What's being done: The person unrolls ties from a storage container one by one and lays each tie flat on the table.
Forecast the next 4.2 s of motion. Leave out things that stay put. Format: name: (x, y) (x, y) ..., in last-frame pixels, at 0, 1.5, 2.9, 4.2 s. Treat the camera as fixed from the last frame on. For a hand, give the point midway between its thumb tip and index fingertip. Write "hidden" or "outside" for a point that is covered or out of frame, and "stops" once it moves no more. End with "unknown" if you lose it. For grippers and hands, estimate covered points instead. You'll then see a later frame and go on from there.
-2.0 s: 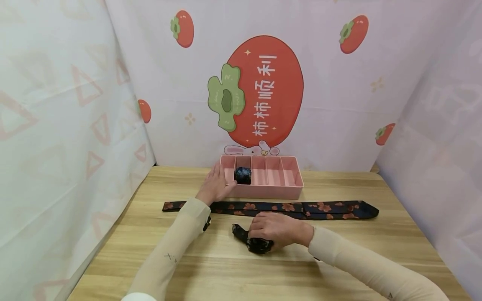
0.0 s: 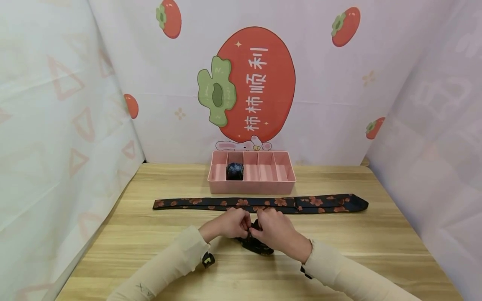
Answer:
black tie with cream flowers: (255, 240) (253, 237) (272, 236) (271, 236)
right hand: (255, 231) (253, 224) (298, 224) (303, 227)

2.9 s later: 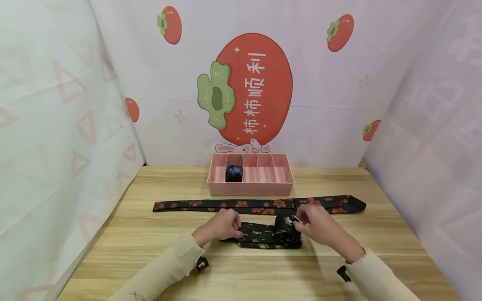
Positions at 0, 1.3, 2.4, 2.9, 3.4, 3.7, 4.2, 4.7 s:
black tie with cream flowers: (271, 236) (270, 236) (272, 236) (263, 235) (263, 236) (267, 236) (270, 235) (258, 234)
left hand: (241, 235) (241, 235) (235, 234) (225, 234) (217, 235) (216, 235) (215, 235) (208, 235)
right hand: (296, 224) (301, 227) (307, 221) (297, 228) (308, 227) (321, 227) (328, 226) (301, 223)

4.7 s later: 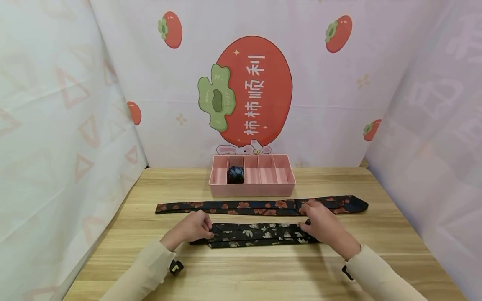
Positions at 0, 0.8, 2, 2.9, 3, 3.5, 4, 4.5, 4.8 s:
black tie with cream flowers: (260, 235) (257, 235) (251, 233) (252, 233) (254, 233) (255, 234) (251, 234) stops
left hand: (210, 236) (199, 236) (192, 236) (181, 235) (180, 235) (180, 235) (179, 235) (172, 236) (169, 236)
right hand: (302, 223) (311, 226) (306, 223) (316, 223) (320, 223) (328, 223) (314, 224) (321, 225) (327, 223)

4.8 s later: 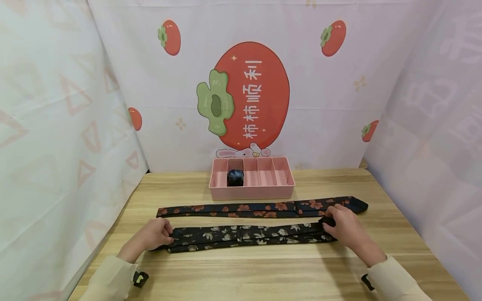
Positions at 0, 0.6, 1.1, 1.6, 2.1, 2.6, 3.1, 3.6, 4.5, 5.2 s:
black tie with cream flowers: (251, 236) (252, 236) (251, 236) (252, 235) (254, 234) (255, 235) (258, 234) (260, 234) (263, 230) (263, 229)
left hand: (170, 239) (171, 239) (170, 240) (164, 239) (163, 240) (163, 240) (163, 240) (163, 238) (170, 228) (196, 177)
right hand: (326, 224) (329, 223) (322, 224) (337, 223) (342, 220) (348, 221) (363, 225) (368, 227) (368, 215) (295, 169)

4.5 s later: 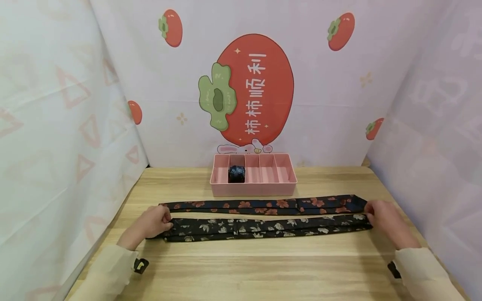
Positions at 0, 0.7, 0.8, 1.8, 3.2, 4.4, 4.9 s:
black tie with cream flowers: (264, 228) (254, 225) stops
dark tie with blue flowers: (236, 174) (236, 174) (236, 174) (234, 173) (231, 170) (241, 160) (253, 184)
left hand: (170, 224) (197, 174) (205, 168) (221, 169) stops
right hand: (369, 215) (297, 168) (283, 163) (237, 175) (232, 174) (242, 160) (254, 189)

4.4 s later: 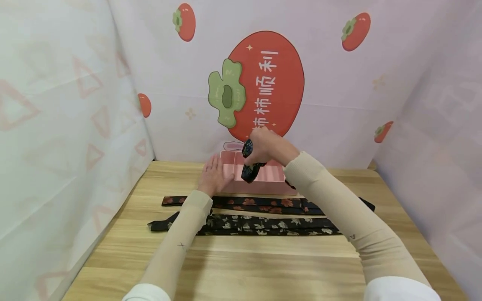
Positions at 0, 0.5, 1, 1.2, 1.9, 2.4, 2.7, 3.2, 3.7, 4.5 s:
dark tie with blue flowers: (249, 159) (261, 184) (265, 229) (265, 241) (270, 249) (275, 250) (278, 251) (276, 254) (270, 253) (278, 252)
left hand: (227, 165) (227, 166) (226, 165) (226, 165) (228, 165) (248, 203) (260, 248) (259, 259) stops
right hand: (250, 159) (261, 188) (269, 229) (269, 239) (273, 251) (280, 241) (285, 244) (275, 238) (271, 246) (285, 243)

